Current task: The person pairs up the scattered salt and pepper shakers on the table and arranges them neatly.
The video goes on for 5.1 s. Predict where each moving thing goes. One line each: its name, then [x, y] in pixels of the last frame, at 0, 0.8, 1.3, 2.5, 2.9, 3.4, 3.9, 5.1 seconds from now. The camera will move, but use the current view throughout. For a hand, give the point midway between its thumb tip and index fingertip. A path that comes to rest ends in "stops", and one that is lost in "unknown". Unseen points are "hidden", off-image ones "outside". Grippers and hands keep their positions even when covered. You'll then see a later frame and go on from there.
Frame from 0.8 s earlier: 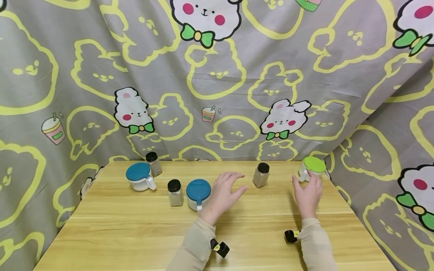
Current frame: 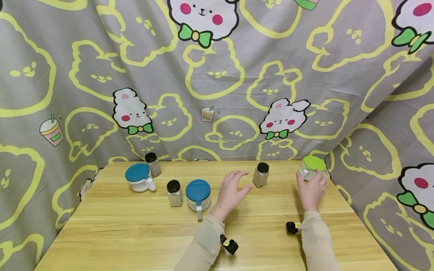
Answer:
left hand: [251, 179] [256, 176] [258, 173] [262, 172] stops
right hand: [310, 172] [316, 170] [318, 170] [319, 167] [318, 165] [318, 166] [318, 166] [320, 169]

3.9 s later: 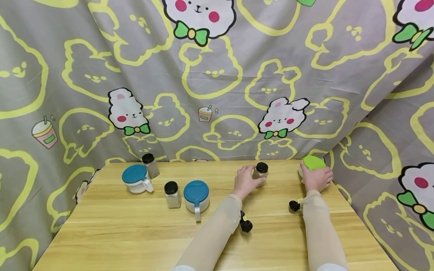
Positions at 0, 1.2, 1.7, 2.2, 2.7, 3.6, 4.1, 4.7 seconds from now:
green-lidded seasoning jar: [313, 166] [314, 168] [314, 167] [313, 166] [312, 165] [308, 167] [305, 169] [297, 173]
black-capped glass shaker: [260, 173] [261, 175] [262, 177] [261, 177] [259, 176] [255, 180] [251, 182] [248, 184]
left hand: [262, 172] [263, 174] [264, 176] [263, 177] [261, 176] [256, 180] [254, 182] [250, 184]
right hand: [318, 165] [320, 168] [319, 166] [318, 164] [317, 163] [314, 164] [309, 168] [300, 170]

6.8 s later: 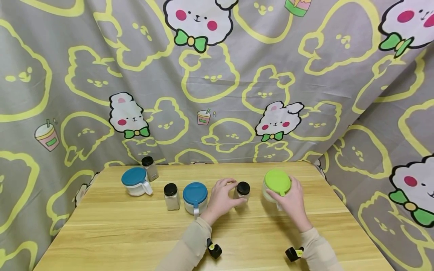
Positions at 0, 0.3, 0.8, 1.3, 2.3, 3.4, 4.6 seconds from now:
green-lidded seasoning jar: [277, 186] [273, 188] [269, 190] [266, 193] [262, 195] [259, 197] [256, 198]
right hand: [279, 185] [275, 187] [270, 190] [267, 191] [264, 193] [261, 195] [257, 196]

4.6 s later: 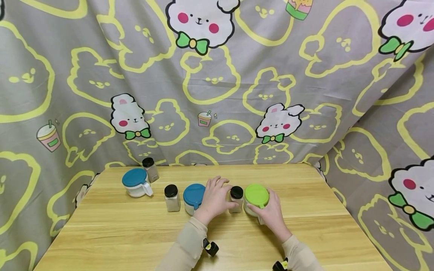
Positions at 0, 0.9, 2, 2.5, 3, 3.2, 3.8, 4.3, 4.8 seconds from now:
right hand: [258, 198] [259, 199] [259, 199] [262, 196] [268, 189] [270, 187] [270, 186] [264, 187] [255, 188]

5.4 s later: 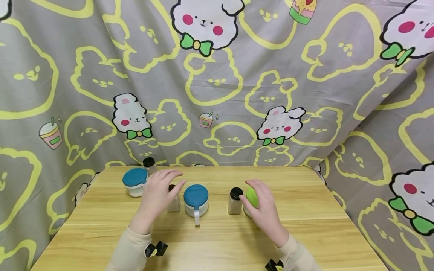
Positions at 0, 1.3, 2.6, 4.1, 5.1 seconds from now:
left hand: [184, 179] [145, 174] [142, 164] [150, 163] [154, 167]
right hand: [244, 191] [215, 199] [198, 212] [198, 219] [190, 227]

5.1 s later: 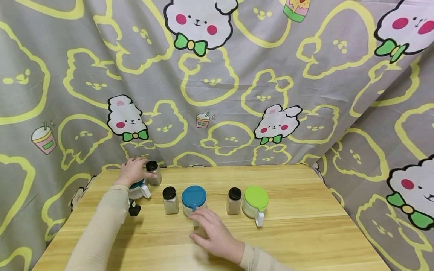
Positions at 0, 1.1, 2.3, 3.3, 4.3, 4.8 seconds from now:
black-capped glass shaker: [154, 173] [155, 175] [155, 178] [150, 191] [134, 205] [124, 210]
left hand: [151, 169] [153, 171] [153, 175] [149, 189] [133, 203] [122, 207]
right hand: [188, 229] [173, 238] [170, 237] [167, 237] [156, 229] [151, 222]

